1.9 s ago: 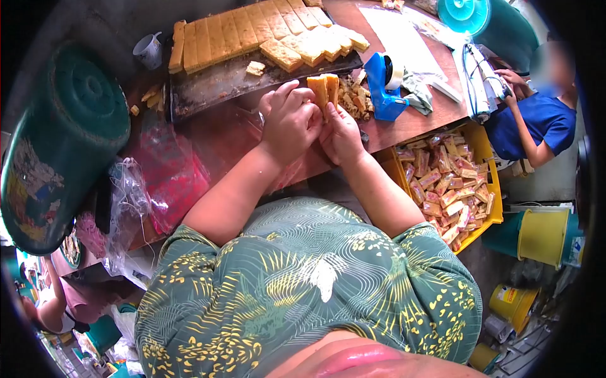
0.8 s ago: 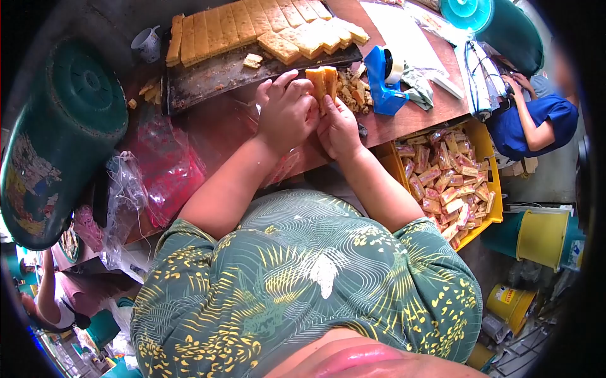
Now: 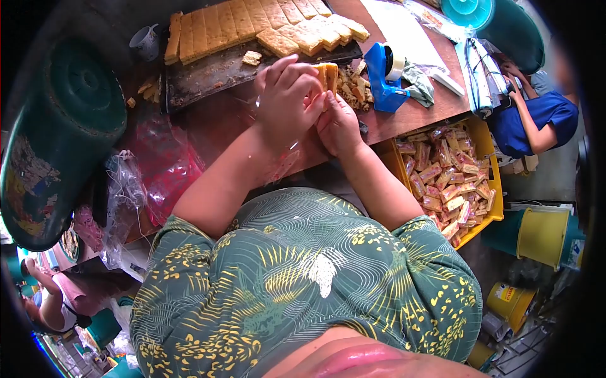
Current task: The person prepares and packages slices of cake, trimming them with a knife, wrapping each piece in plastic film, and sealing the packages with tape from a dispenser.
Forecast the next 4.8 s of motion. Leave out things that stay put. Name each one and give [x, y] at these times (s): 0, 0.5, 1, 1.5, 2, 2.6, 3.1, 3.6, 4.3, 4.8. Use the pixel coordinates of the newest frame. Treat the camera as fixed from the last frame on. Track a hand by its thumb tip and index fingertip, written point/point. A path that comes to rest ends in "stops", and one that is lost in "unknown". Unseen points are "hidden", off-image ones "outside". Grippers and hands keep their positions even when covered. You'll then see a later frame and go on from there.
yellow cake slice: [325, 80] [318, 87] [312, 93] [307, 99] [288, 98] [285, 100] [277, 98] [278, 101] [294, 128] [287, 112]
left hand: [321, 96]/[317, 93] [306, 60]/[301, 56] [299, 97]/[298, 74] [299, 91]/[295, 71] [285, 90]/[279, 75] [290, 100]/[280, 79] [282, 90]/[273, 79] [272, 92]/[264, 81] [288, 130]/[285, 96] [283, 125]/[283, 108]
right hand: [330, 92]/[315, 85] [328, 94]/[313, 87] [325, 96]/[305, 89] [320, 99]/[299, 99] [312, 107]/[314, 93] [310, 113]/[313, 108] [291, 125]/[290, 106] [334, 96]/[337, 91] [298, 130]/[302, 121] [288, 134]/[302, 120]

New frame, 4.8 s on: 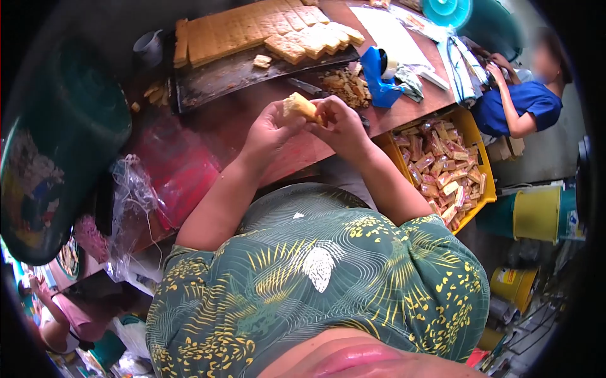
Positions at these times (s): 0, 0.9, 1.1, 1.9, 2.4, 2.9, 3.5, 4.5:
yellow cake slice: [302, 108] [275, 121] [276, 125] [275, 127] [273, 128] [286, 140] stops
clear plastic wrapper with pink print: [294, 151] [294, 151] [294, 151] [294, 151] [258, 152] [277, 152] [284, 144] [286, 140]
left hand: [302, 118]/[298, 104] [241, 134]/[231, 122] [242, 134]/[232, 121] [242, 134]/[233, 122] [236, 126]/[229, 126] [259, 114]/[252, 105] [280, 134]/[284, 109] [253, 133]/[259, 130]
right hand: [305, 127]/[316, 114] [277, 138]/[283, 120] [281, 138]/[280, 116] [281, 138]/[276, 119] [282, 147]/[280, 123] [308, 187]/[303, 183] [290, 134]/[294, 123] [308, 126]/[308, 125]

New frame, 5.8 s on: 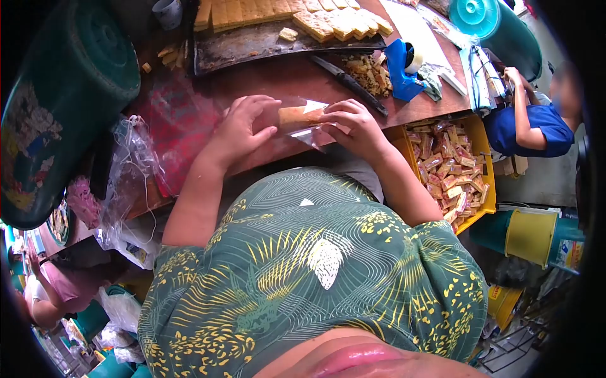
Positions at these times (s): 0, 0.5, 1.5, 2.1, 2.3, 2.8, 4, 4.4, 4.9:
left hand: [271, 126]/[276, 104] [272, 114]/[275, 104] [281, 85]/[271, 74] [292, 88]/[302, 76] [284, 102]/[307, 80] [306, 114]/[316, 79] [270, 117]/[268, 114] [272, 125]/[272, 118] [278, 122]/[277, 114]
right hand: [326, 128]/[321, 121] [300, 128]/[300, 120] [346, 145]/[340, 117] [318, 126]/[320, 118] [317, 111]/[319, 105] [317, 120]/[321, 114] [330, 120]/[333, 114] [332, 125]/[330, 121] [329, 124]/[327, 117]

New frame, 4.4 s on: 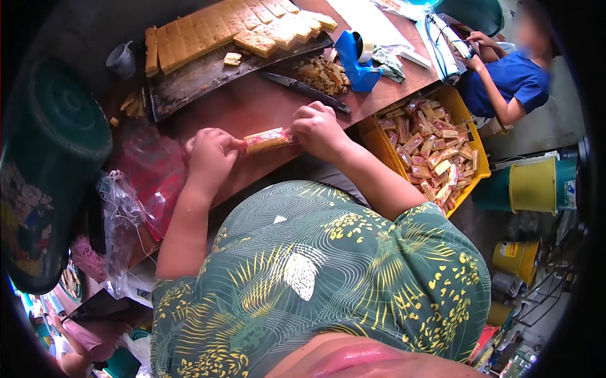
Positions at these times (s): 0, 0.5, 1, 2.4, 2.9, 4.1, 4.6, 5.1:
yellow cake slice: [266, 141] [266, 139] [269, 121] [276, 137] stops
clear plastic wrapper with pink print: [267, 140] [266, 138] [269, 121] [276, 138] stops
left hand: [238, 152]/[237, 145] [242, 148]/[240, 141] [258, 131]/[259, 109] [284, 159]/[270, 116] [284, 159]/[268, 116] [282, 159]/[269, 117] stops
right hand: [296, 137]/[292, 134] [293, 137]/[289, 131] [287, 140]/[284, 108] [371, 63]/[369, 61] [385, 57]/[386, 54] [371, 86]/[372, 91] [375, 79]/[374, 89] [374, 98]/[379, 104]

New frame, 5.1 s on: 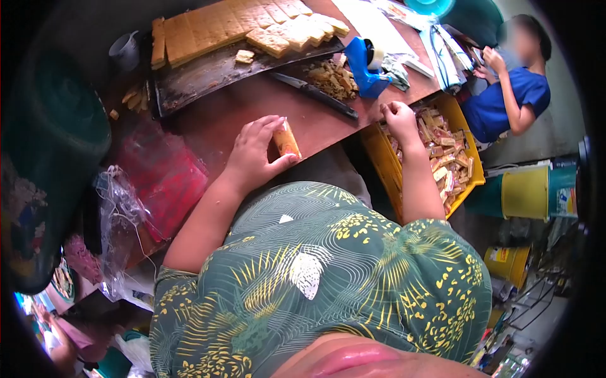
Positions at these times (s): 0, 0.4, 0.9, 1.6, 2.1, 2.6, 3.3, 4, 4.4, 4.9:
yellow cake slice: [332, 24] [332, 24] [332, 24] [332, 24] [332, 24] [332, 24] [332, 24] [339, 24] [345, 32] [290, 115]
left hand: [292, 158]/[280, 121] [282, 150]/[279, 121] [274, 149]/[278, 120] [282, 150]/[278, 132] [290, 157]/[283, 136] [293, 156]/[290, 138] [249, 113]/[247, 118] [251, 119]/[261, 112] [267, 121]/[271, 116] [286, 131]/[285, 106]
right hand: [381, 105]/[385, 111] [290, 168]/[288, 160] [310, 125]/[316, 110] [381, 84]/[384, 89] [269, 157]/[275, 151] [299, 166]/[302, 142] [323, 81]/[326, 67] [348, 33]/[339, 16] [361, 45]/[362, 20] [328, 121]/[337, 69]

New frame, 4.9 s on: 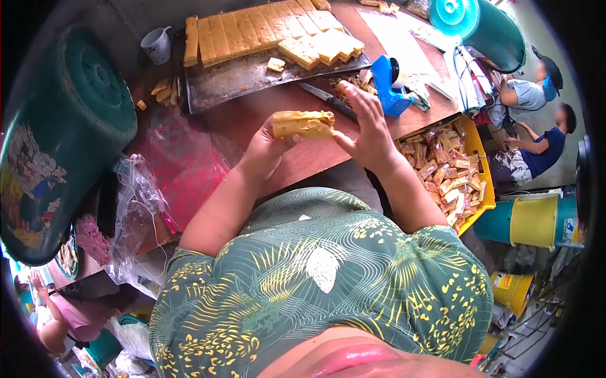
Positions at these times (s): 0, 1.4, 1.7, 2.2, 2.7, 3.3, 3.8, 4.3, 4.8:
yellow cake slice: [303, 124] [288, 120] [283, 121] [284, 121] [281, 127] [282, 124] [289, 125] stops
black-handled knife: [335, 103] [335, 103] [334, 105] [342, 121] [315, 135] [319, 129] [316, 133] [314, 136] [336, 126]
left hand: [298, 138]/[298, 116] [277, 126]/[282, 106] [271, 122]/[279, 102] [287, 124]/[273, 104] [287, 136]/[285, 117] [282, 133]/[279, 107] [292, 134]/[290, 117] [292, 133]/[290, 115] [288, 133]/[294, 110]
right hand: [336, 132]/[345, 87] [373, 115]/[376, 102] [351, 123]/[350, 108] [355, 140]/[352, 123] [336, 161]/[323, 134] [339, 156]/[328, 127] [339, 162]/[325, 132] [337, 164]/[321, 135] [357, 156]/[344, 126]

